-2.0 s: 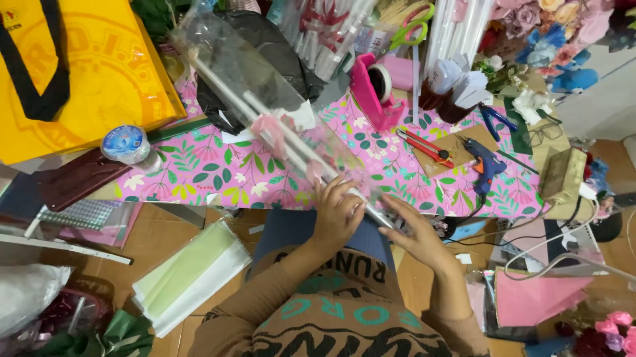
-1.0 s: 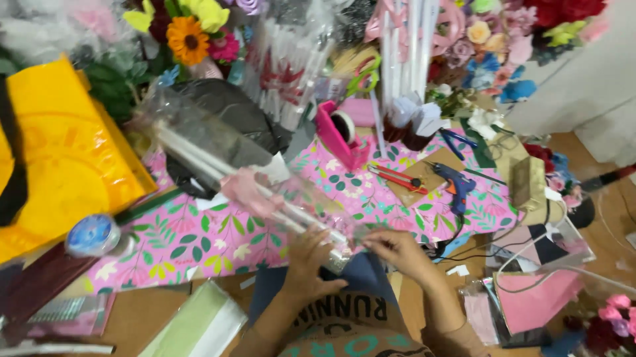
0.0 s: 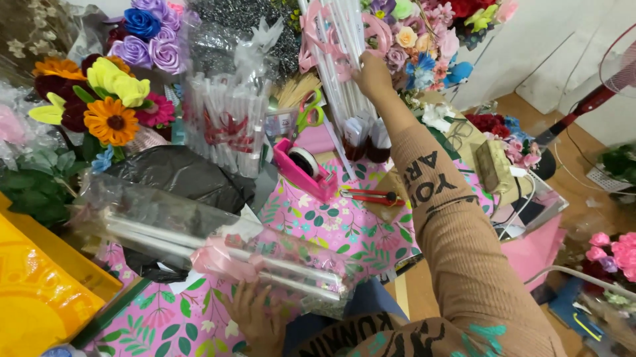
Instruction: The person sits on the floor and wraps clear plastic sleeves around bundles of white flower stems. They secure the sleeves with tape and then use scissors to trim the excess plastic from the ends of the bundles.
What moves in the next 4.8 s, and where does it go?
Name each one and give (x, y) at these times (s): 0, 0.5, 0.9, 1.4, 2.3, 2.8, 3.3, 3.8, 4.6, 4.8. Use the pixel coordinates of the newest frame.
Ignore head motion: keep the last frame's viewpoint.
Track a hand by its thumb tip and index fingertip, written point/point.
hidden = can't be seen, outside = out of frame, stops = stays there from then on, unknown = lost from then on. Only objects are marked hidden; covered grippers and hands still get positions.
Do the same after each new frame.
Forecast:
clear plastic bag of white sticks: (211, 246) (211, 246) (211, 265) (212, 266) (207, 263) (202, 260) (194, 260) (202, 257) (204, 249) (204, 248)
wrapped white stick with pink ribbon: (353, 45) (409, 107) (415, 235) (413, 309) (283, 257) (314, 269) (266, 261) (269, 243) (230, 255) (231, 247)
left hand: (273, 298)/(269, 290) (271, 299)/(263, 289) (365, 314)/(338, 296) (342, 296)/(339, 296) (346, 307)/(342, 304) (342, 302)/(339, 299) (339, 304)/(337, 304) (338, 302)/(336, 303) (288, 307)/(270, 293) (241, 294)/(239, 286)
right hand: (354, 71)/(359, 67) (411, 142)/(411, 123) (485, 306)/(466, 282) outside/(504, 355) (366, 300)/(363, 283) (415, 300)/(410, 280) (351, 295)/(356, 286) (374, 294)/(378, 288) (352, 290)/(336, 284) (382, 187)/(377, 185)

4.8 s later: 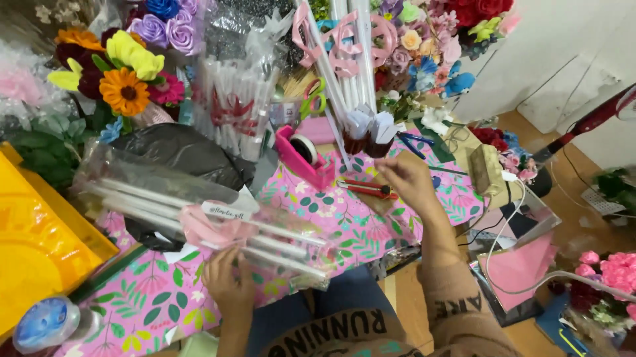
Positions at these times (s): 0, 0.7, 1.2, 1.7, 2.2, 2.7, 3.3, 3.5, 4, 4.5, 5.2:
clear plastic bag of white sticks: (207, 216) (207, 216) (207, 216) (207, 216) (198, 212) (199, 215) (205, 222) (204, 219) (203, 217) (194, 218) (190, 218)
wrapped white stick with pink ribbon: (234, 217) (234, 217) (234, 217) (234, 217) (224, 216) (221, 219) hidden hidden hidden hidden hidden
wrapped white stick with pink ribbon: hidden (345, 38) (361, 47) (350, 208) (424, 306) (382, 293) (269, 235) (273, 238) (265, 231) (267, 221) (219, 211)
left hand: (240, 256)/(239, 249) (245, 246)/(247, 242) (242, 256)/(238, 248) (340, 278)/(323, 250) (324, 257)/(325, 251) (326, 255)/(326, 254) (333, 258)/(336, 256) (331, 258)/(335, 253) (335, 253)/(336, 251) (327, 248)/(331, 244) (326, 252)/(326, 248)
right hand: (381, 166)/(376, 165) (340, 90)/(339, 85) (358, 61)/(361, 54) (426, 298)/(414, 275) outside/(463, 340) (459, 342)/(441, 320) (348, 272)/(339, 249) (356, 276)/(353, 243) (374, 260)/(361, 247) (372, 252)/(364, 250) (315, 234)/(316, 235)

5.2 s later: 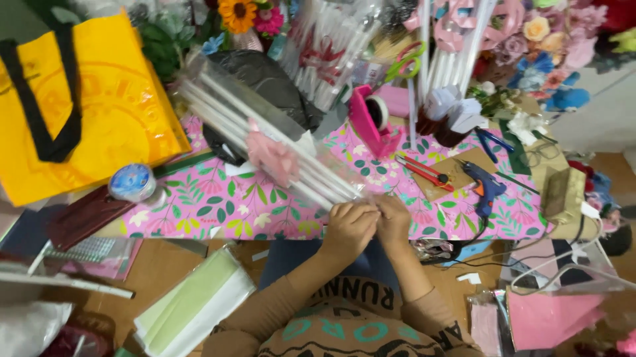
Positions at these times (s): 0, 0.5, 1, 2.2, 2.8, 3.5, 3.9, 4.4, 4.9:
wrapped white stick with pink ribbon: (293, 147) (288, 126) (288, 126) (281, 138) (284, 148) hidden hidden hidden hidden
wrapped white stick with pink ribbon: hidden (431, 12) outside (439, 288) (422, 272) (326, 183) (330, 184) (299, 146) (296, 137)
left hand: (377, 219)/(378, 215) (291, 200)/(289, 188) (304, 203)/(305, 200) (362, 235)/(368, 223) (376, 217)/(376, 219) (377, 229)/(381, 224) (382, 226)/(385, 220) (383, 232)/(386, 223) (275, 193)/(273, 185)
right hand: (367, 201)/(368, 202) (464, 124)/(460, 121) (435, 71)/(434, 68) (478, 356)/(468, 356) (478, 342)/(468, 320) (389, 249)/(398, 229) (407, 271)/(414, 253) (375, 229)/(373, 224) (494, 142)/(481, 138)

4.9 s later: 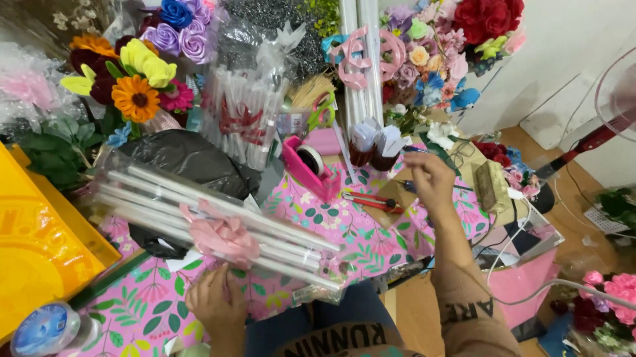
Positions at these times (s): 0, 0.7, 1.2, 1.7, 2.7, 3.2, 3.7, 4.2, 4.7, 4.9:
clear plastic bag of white sticks: (219, 226) (219, 226) (219, 226) (215, 237) (221, 241) (219, 235) (217, 229) (217, 230) (215, 231) (215, 237)
wrapped white stick with pink ribbon: (234, 208) (234, 208) (234, 208) (234, 224) hidden hidden hidden hidden hidden hidden
wrapped white stick with pink ribbon: (372, 64) (369, 46) (412, 32) (390, 241) (364, 293) (298, 261) (290, 249) (240, 235) (227, 229) hidden
left hand: (229, 275)/(225, 266) (236, 271)/(237, 265) (233, 276)/(237, 270) (321, 300)/(313, 285) (347, 287)/(351, 288) (336, 282)/(342, 277) (343, 280)/(348, 271) (343, 287)/(344, 276) (339, 287)/(336, 277) (315, 297)/(306, 276)
right hand: (416, 164)/(404, 163) (368, 98)/(380, 103) (409, 53)/(415, 55) (436, 305)/(426, 289) (415, 322)/(398, 298) (369, 295)/(372, 271) (389, 299)/(378, 290) (346, 284)/(339, 272) (315, 267)/(302, 257) (335, 287)/(318, 269)

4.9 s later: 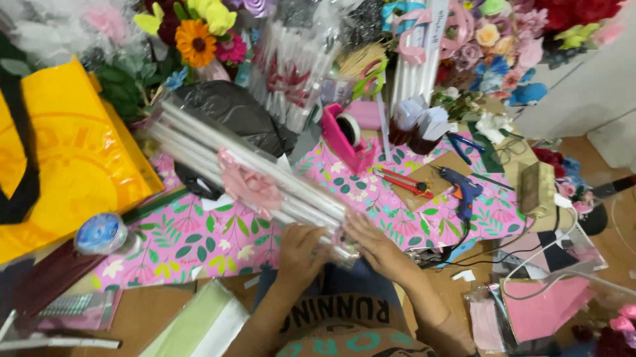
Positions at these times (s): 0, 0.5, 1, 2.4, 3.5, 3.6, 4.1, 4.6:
wrapped white stick with pink ribbon: hidden (433, 34) (434, 25) (441, 305) (303, 203) (307, 208) (312, 209) (262, 171)
left hand: (333, 250)/(328, 230) (271, 220)/(274, 216) (273, 222)/(275, 215) (358, 242)/(359, 235) (362, 243)/(367, 236) stops
right hand: (354, 246)/(340, 226) (450, 88)/(446, 79) (425, 84)/(431, 83) outside/(472, 346) (358, 261)/(363, 238) (365, 267)/(370, 238) (399, 272)/(415, 270) (355, 237)/(354, 235)

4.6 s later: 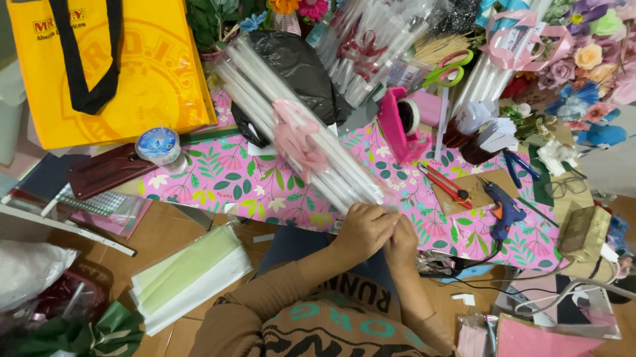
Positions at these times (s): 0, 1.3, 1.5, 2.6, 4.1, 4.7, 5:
wrapped white stick with pink ribbon: hidden (550, 27) (575, 15) (453, 327) (339, 176) (346, 179) (324, 142)
left hand: (396, 225)/(401, 216) (307, 183)/(310, 178) (308, 187)/(310, 180) (386, 247)/(394, 230) (395, 235)/(400, 232) (398, 237)/(403, 234) (399, 239)/(398, 234)
right hand: (383, 220)/(384, 218) (507, 87)/(513, 96) (535, 67)/(541, 64) outside (385, 238)/(387, 224) (414, 252)/(425, 255) (386, 227)/(389, 226)

